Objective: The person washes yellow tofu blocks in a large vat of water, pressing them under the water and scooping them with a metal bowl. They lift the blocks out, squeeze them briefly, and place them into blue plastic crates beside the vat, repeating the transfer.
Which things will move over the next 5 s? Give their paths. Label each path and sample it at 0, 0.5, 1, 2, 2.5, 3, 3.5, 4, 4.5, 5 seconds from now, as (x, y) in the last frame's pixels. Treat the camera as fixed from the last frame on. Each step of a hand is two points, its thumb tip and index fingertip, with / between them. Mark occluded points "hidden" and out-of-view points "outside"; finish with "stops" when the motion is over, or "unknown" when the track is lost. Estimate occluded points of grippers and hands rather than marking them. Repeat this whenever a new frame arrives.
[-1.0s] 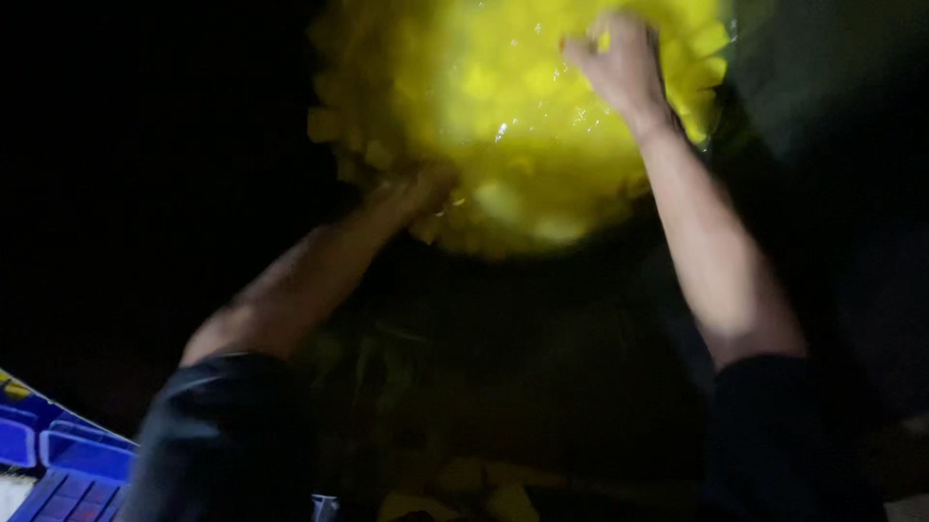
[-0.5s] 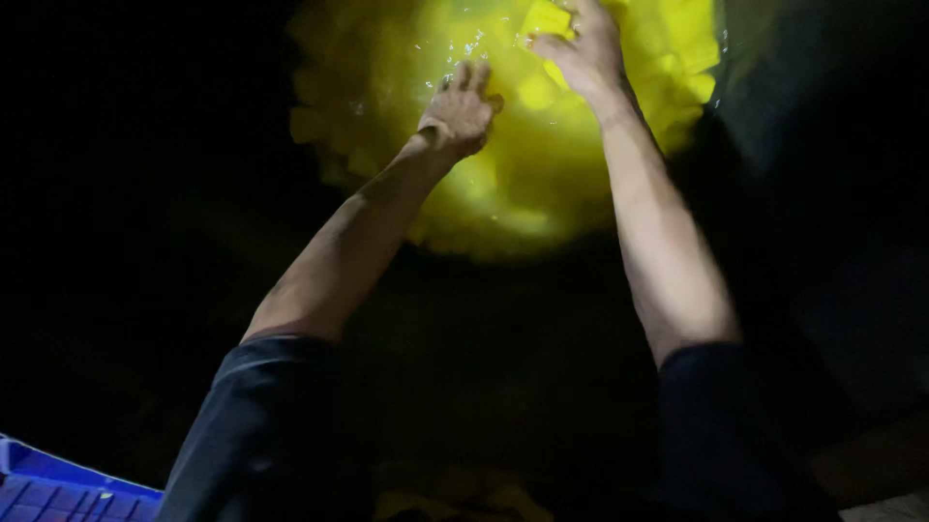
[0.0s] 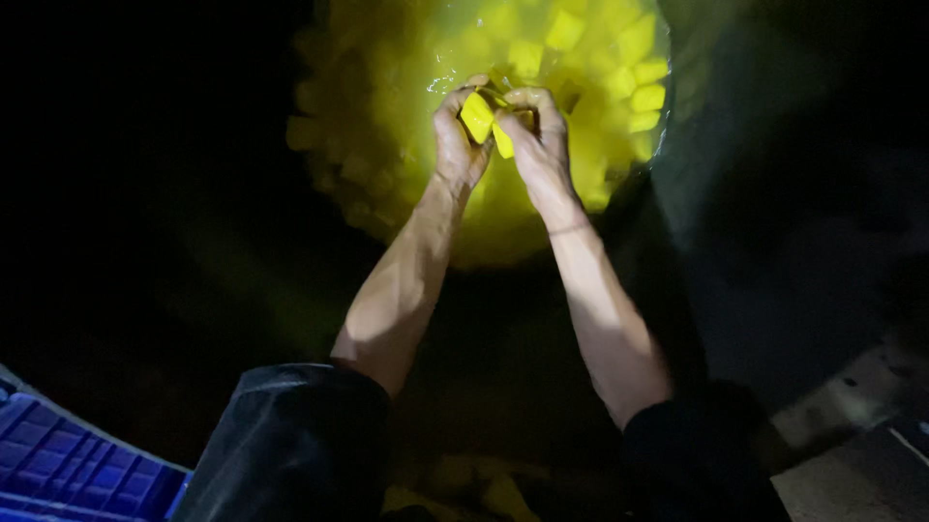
handful of yellow tofu blocks: (491, 119) outside outside hidden hidden hidden hidden hidden hidden hidden
yellow tofu block: hidden hidden (458, 124) (96, 209) hidden hidden hidden hidden hidden hidden
handful of yellow tofu blocks: hidden hidden hidden hidden hidden hidden hidden hidden (528, 32) (493, 112)
left hand: (472, 82)/(489, 64) outside outside (215, 276)/(242, 239) (154, 272)/(178, 241) (598, 201)/(601, 146) (464, 246)/(467, 242) (466, 227)/(482, 221) (502, 124)/(510, 99) (470, 64)/(481, 47)
right hand: (496, 116)/(504, 99) (487, 108)/(484, 90) (455, 122)/(436, 92) (104, 240)/(99, 201) (94, 278)/(86, 236) (516, 226)/(533, 209) (493, 173)/(518, 161) (516, 27)/(535, 9) (525, 40)/(534, 10) (488, 117)/(501, 91)

